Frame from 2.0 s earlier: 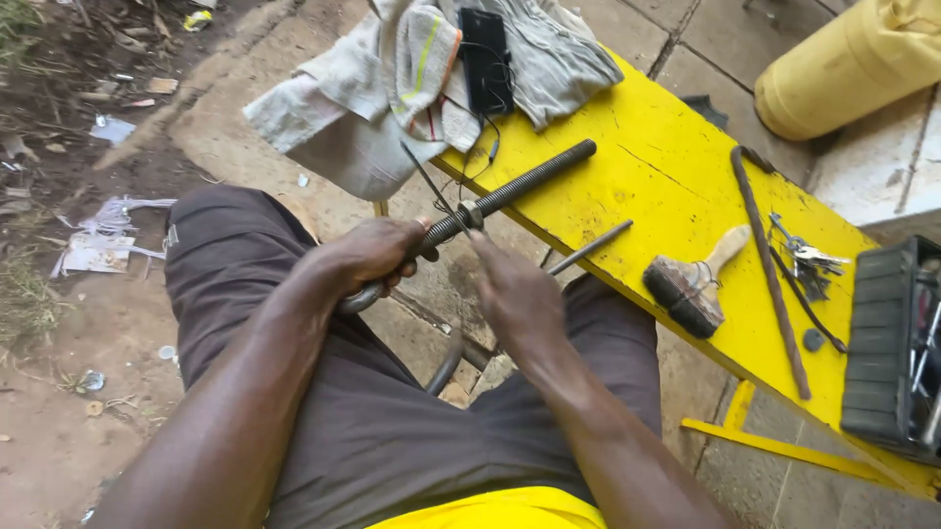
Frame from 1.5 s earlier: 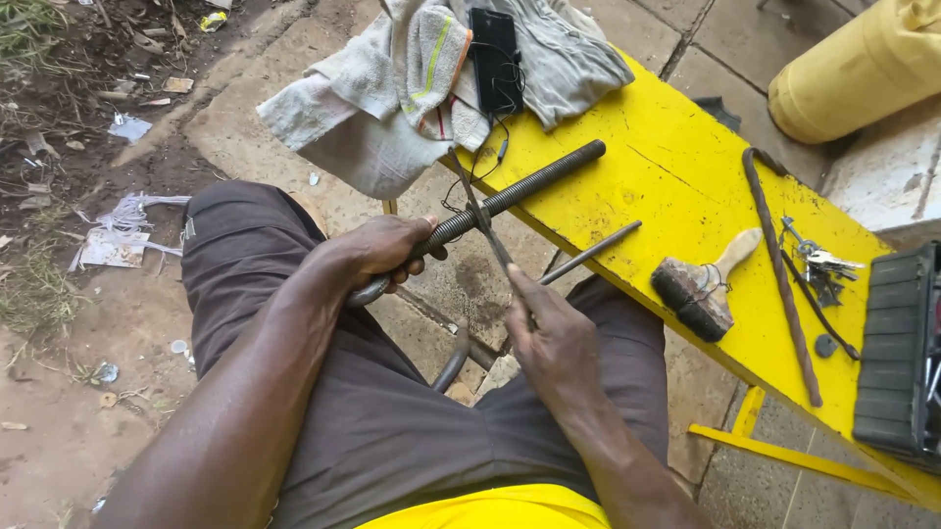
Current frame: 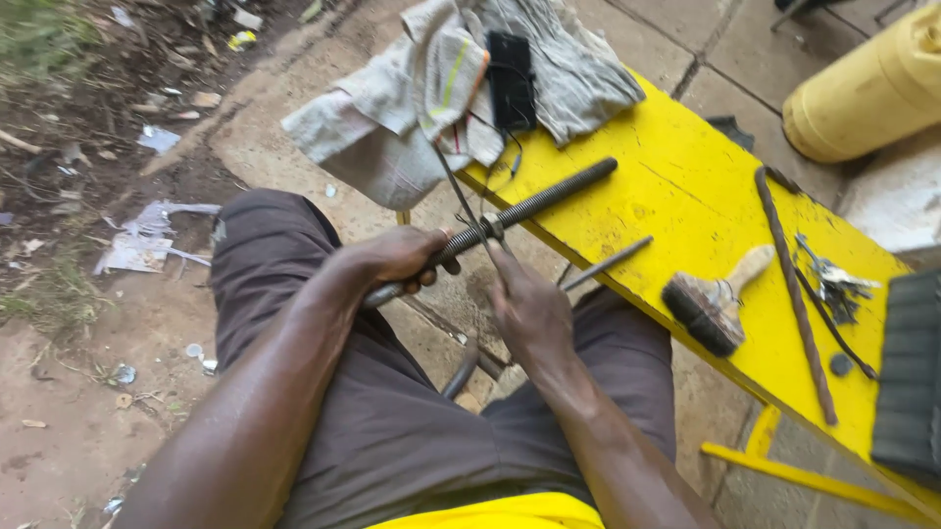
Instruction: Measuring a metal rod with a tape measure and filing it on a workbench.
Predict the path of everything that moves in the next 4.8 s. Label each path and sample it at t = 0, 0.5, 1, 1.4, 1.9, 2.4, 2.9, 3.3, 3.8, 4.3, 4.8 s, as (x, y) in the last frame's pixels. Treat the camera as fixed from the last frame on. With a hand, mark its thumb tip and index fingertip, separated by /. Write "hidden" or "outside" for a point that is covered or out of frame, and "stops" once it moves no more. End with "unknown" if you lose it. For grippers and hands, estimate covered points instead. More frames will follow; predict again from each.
threaded metal rod with hooked end and crank nut: (490, 228) (494, 230) (493, 234) (491, 234) (498, 232) (500, 232) (509, 234) (516, 231) (513, 235) (515, 225) (514, 238)
flat metal file: (479, 231) (566, 274) (686, 299) (640, 257) (527, 287) (516, 288) (511, 272) (526, 273) (501, 252) (488, 227) (500, 256)
left hand: (450, 234)/(451, 269) (448, 245)/(450, 256) (446, 256)/(448, 258) (445, 255)/(449, 259) (452, 255)/(462, 253) (455, 250)/(466, 258) (467, 253)/(469, 266) (468, 253)/(478, 263) (475, 263)/(479, 273) (470, 246)/(481, 266) (471, 257)/(475, 273)
right hand: (497, 281)/(485, 247) (572, 331)/(570, 297) (668, 347)/(665, 290) (641, 287)/(635, 237) (538, 300)/(524, 262) (529, 304)/(511, 266) (532, 314)/(510, 263) (546, 310)/(526, 266) (520, 295)/(498, 247) (482, 274)/(489, 222) (507, 283)/(492, 244)

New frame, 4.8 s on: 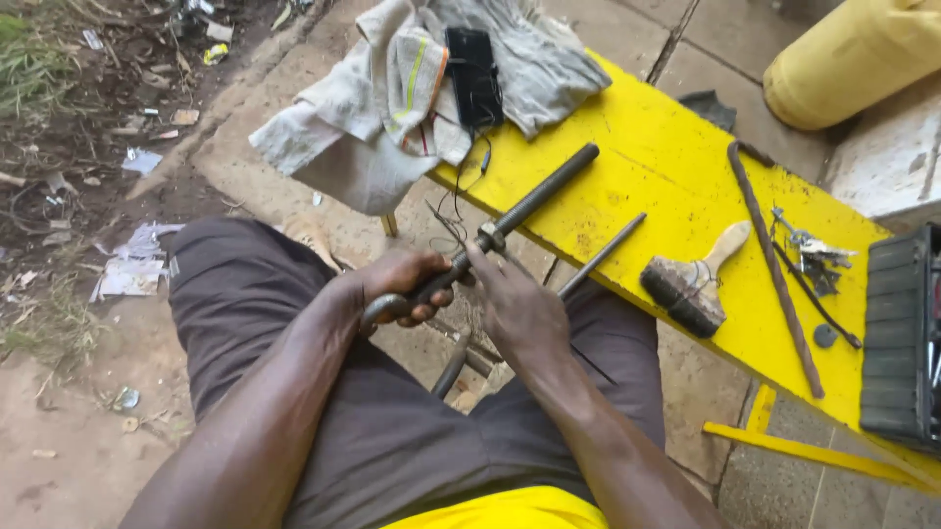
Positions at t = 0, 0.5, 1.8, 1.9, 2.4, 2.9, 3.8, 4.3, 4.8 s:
flat metal file: (473, 257) (518, 276) (460, 239) (462, 241) (472, 251) (495, 270) (493, 265) (487, 254) (493, 255)
left hand: (448, 259)/(454, 274) (444, 258)/(448, 278) (457, 255)/(460, 280) (460, 251)/(457, 273) (472, 281)/(468, 279) (457, 262)/(448, 255) (430, 299)/(427, 294) (426, 282)/(420, 294) (461, 305)/(438, 290)
right hand: (482, 283)/(465, 246) (540, 304)/(516, 270) (482, 271)/(453, 239) (478, 275)/(453, 241) (495, 286)/(472, 248) (517, 315)/(498, 279) (519, 302)/(494, 266) (512, 286)/(488, 256) (515, 292)/(488, 249)

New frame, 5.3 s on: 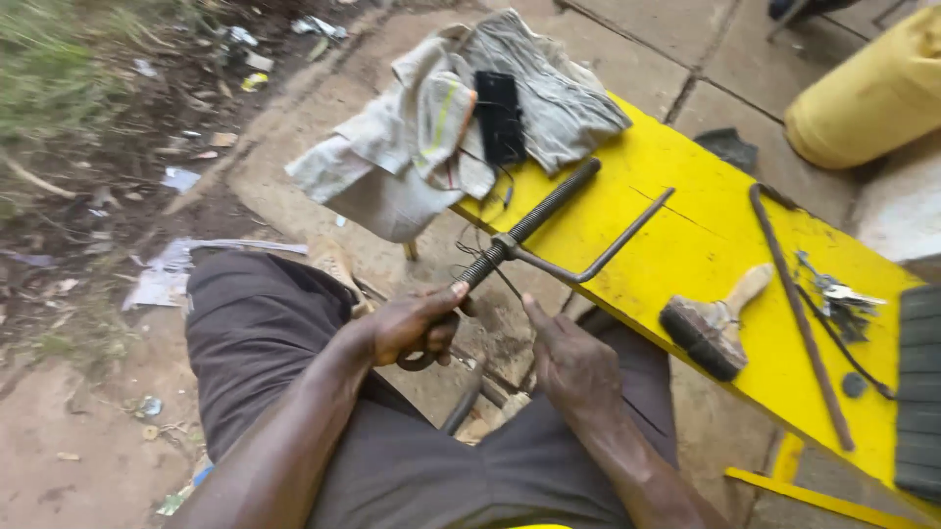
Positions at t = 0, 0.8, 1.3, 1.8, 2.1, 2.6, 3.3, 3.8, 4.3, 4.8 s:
threaded metal rod with hooked end and crank nut: (503, 247) (485, 243) (480, 237) (492, 242) (487, 247) (486, 238) (485, 243) (484, 242) (482, 244) (476, 234)
flat metal file: (523, 300) (501, 295) (480, 274) (465, 243) (469, 256) (532, 287) (505, 280) (494, 276) (496, 272) (474, 250)
left hand: (466, 287)/(471, 311) (446, 283)/(448, 294) (435, 282)/(436, 282) (450, 266)/(453, 290) (442, 265)/(444, 290) (441, 259)/(441, 272) (439, 254)/(441, 275) (438, 255)/(442, 276) (436, 256)/(440, 279) (437, 253)/(437, 272)
right hand: (544, 332)/(520, 299) (518, 332)/(498, 291) (501, 299)/(475, 264) (481, 270)/(460, 233) (489, 279)/(467, 245) (550, 315)/(533, 271) (522, 308)/(508, 275) (514, 304)/(499, 277) (507, 322)/(490, 278) (493, 282)/(481, 245)

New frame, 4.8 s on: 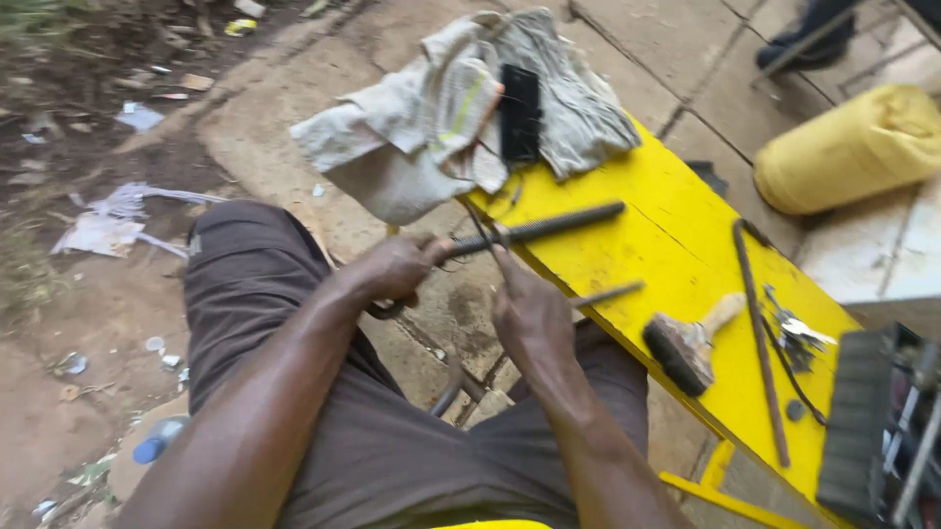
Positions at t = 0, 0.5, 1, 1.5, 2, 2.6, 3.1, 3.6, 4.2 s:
threaded metal rod with hooked end and crank nut: (497, 237) (505, 256) (504, 257) (505, 260) (517, 263) (511, 276) (521, 284) (532, 284) (521, 272)
flat metal file: (494, 253) (489, 257) (502, 281) (508, 286) (497, 250) (525, 306) (531, 308) (514, 284) (559, 332)
left hand: (456, 250)/(448, 268) (449, 261)/(445, 275) (456, 265)/(447, 285) (465, 287)/(459, 282) (474, 301)/(454, 293) (490, 305)/(467, 314) (455, 304)/(446, 300) (471, 307)/(474, 314) (487, 339)/(473, 324)
right hand: (508, 288)/(501, 249) (499, 267)/(482, 234) (507, 324)/(497, 277) (525, 319)/(517, 283) (509, 284)/(495, 256) (548, 342)/(526, 308) (557, 352)/(533, 312) (514, 300)/(504, 294) (571, 358)/(552, 315)

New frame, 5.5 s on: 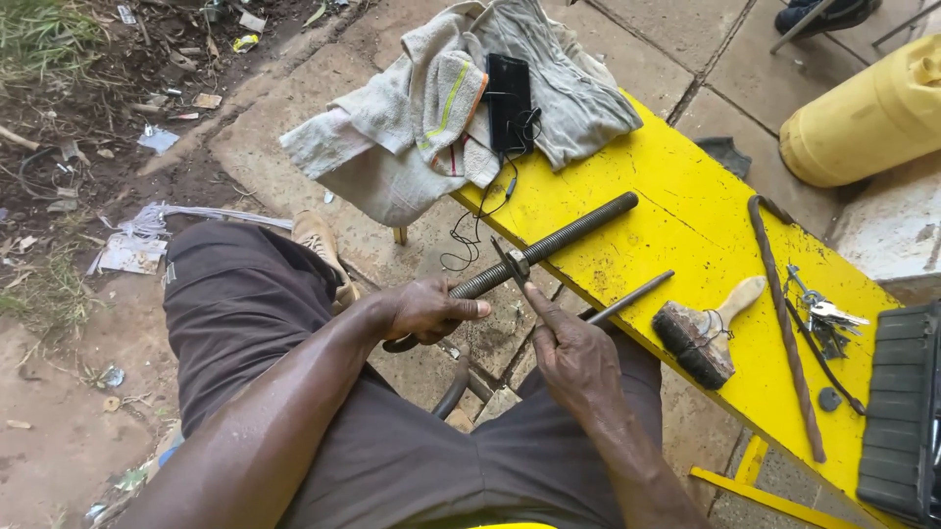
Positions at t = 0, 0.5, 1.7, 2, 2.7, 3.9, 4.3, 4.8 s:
threaded metal rod with hooked end and crank nut: (515, 263) (512, 258) (523, 269) (523, 274) (526, 280) (514, 268) (514, 264) (509, 248)
flat metal file: (529, 294) (527, 295) (514, 281) (507, 272) (510, 281) (546, 315) (541, 304) (541, 289)
left hand: (487, 310)/(463, 315) (487, 305)/(464, 312) (498, 326)/(488, 311) (490, 324)/(478, 304) (465, 314)/(468, 316) (488, 312)/(463, 319) (489, 299)/(463, 316) (477, 280)/(457, 296)
right hand: (545, 319)/(527, 281) (552, 327)/(530, 292) (530, 308)/(512, 271) (523, 303)/(507, 267) (522, 315)/(512, 291) (565, 351)/(541, 308) (562, 332)/(538, 296) (564, 303)/(537, 262)

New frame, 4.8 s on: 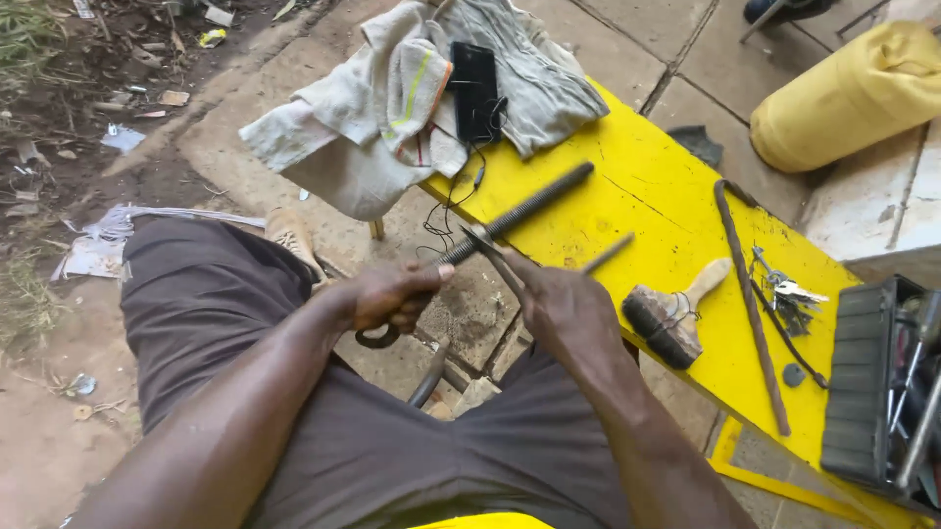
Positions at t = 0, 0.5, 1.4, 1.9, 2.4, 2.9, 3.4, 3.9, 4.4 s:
flat metal file: (512, 276) (514, 299) (492, 268) (508, 284) (503, 296) (483, 258) (499, 289) (473, 240) (493, 281)
left hand: (448, 270)/(429, 287) (456, 284)/(442, 293) (439, 253)/(428, 279) (440, 254)/(432, 280) (440, 252)/(428, 282) (439, 251)/(430, 279) (440, 254)/(429, 286) (444, 253)/(428, 281) (435, 256)/(426, 281)
right hand: (535, 290)/(507, 250) (527, 316)/(513, 296) (511, 287)/(489, 257) (523, 309)/(507, 271) (517, 309)/(498, 274) (506, 294)/(484, 257) (517, 329)/(499, 288) (486, 277)/(472, 236) (508, 311)/(491, 273)

